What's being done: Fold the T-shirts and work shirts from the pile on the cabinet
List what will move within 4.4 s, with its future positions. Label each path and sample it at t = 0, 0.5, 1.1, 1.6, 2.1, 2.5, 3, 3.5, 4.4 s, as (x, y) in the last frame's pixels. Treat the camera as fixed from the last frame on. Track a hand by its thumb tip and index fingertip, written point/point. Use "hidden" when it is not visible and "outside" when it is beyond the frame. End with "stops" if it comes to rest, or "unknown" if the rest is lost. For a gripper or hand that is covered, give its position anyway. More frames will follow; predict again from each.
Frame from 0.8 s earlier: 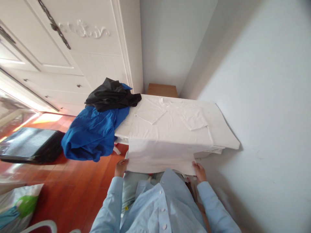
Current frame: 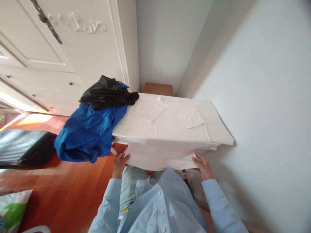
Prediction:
white T-shirt: (165, 133) (168, 136) (177, 119) (170, 119) stops
left hand: (129, 154)/(127, 154) (116, 150)/(119, 146) (136, 93)/(134, 88) (141, 93)/(138, 94) (149, 105)/(147, 99) (151, 106)/(147, 101) (152, 106)/(147, 101) (152, 103)/(148, 98) (167, 106)/(163, 100)
right hand: (192, 157)/(193, 155) (220, 161)/(215, 155) (223, 108)/(218, 111) (193, 101)/(196, 106) (193, 98)/(196, 102) (195, 103)/(196, 106) (199, 110)/(198, 110) (187, 118)/(187, 112) (173, 105)/(174, 102)

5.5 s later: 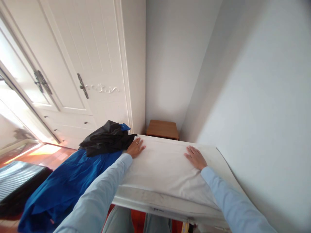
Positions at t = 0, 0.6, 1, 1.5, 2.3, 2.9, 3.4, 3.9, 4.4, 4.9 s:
white T-shirt: (164, 168) (162, 168) (161, 169) (162, 171) (160, 178) (163, 180) (164, 182) (177, 178) (188, 182) (199, 184)
left hand: (144, 146)/(142, 140) (151, 158)/(151, 149) (136, 180)/(136, 168) (134, 178)/(131, 166) (133, 176)/(132, 167) (131, 175)/(130, 167) (143, 179)/(139, 169) (166, 175)/(157, 164) (174, 169)/(168, 159) (186, 168)/(181, 157)
right hand: (185, 154)/(186, 148) (172, 171)/(172, 158) (195, 201)/(194, 185) (212, 206)/(211, 194) (187, 191)/(183, 178) (157, 155)/(157, 148) (166, 151)/(166, 144) (190, 157)/(191, 150) (211, 179)/(216, 172) (216, 183)/(219, 172)

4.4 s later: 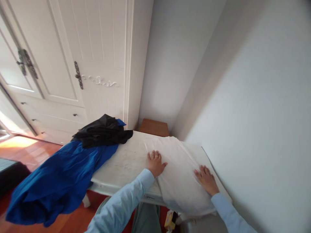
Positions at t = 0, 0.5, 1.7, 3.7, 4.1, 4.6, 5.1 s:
white T-shirt: (179, 173) (192, 172) (194, 170) (44, 204) stops
black long-sleeved shirt: (103, 131) (103, 131) (103, 131) (96, 134) (110, 134) (104, 143) (121, 88)
left hand: (166, 162)/(161, 154) (177, 162)/(173, 154) (187, 162)/(182, 153) (148, 191)/(149, 182) (148, 191)/(148, 182) (148, 190)/(150, 181) (147, 192)/(148, 182)
right hand: (196, 172)/(200, 167) (200, 175)/(203, 167) (194, 152)/(194, 147) (107, 135)/(108, 135) (140, 120)/(145, 120) (96, 147)/(96, 137) (142, 77)/(142, 69)

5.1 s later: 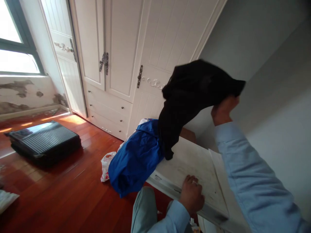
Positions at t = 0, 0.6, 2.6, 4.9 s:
black long-sleeved shirt: (192, 94) (192, 173) (265, 202) (211, 178)
left hand: (206, 198)/(202, 188) (241, 230)/(234, 219) (289, 130)/(273, 133) (189, 122)/(183, 120)
right hand: (234, 89)/(234, 81) (226, 168)/(222, 162) (274, 194)/(268, 198) unknown

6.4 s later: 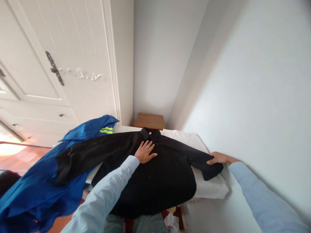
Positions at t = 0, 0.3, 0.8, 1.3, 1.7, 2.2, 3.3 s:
black long-sleeved shirt: (151, 172) (150, 172) (149, 171) (150, 166) (150, 164) hidden (137, 165)
left hand: (157, 154)/(154, 145) (156, 152)/(154, 145) (175, 143)/(174, 141) (174, 144)/(172, 137) (184, 143)/(182, 137) unknown
right hand: (206, 160)/(207, 159) (202, 139)/(201, 137) (205, 156)/(201, 149) (208, 145)/(208, 144) (208, 135)/(207, 135) (188, 148)/(189, 141) (183, 175)/(181, 170)

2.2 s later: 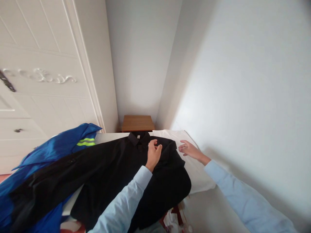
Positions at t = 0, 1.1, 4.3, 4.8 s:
black long-sleeved shirt: hidden (129, 175) (132, 182) (140, 181)
right hand: (179, 147)/(179, 140) (178, 176)/(175, 170) unknown

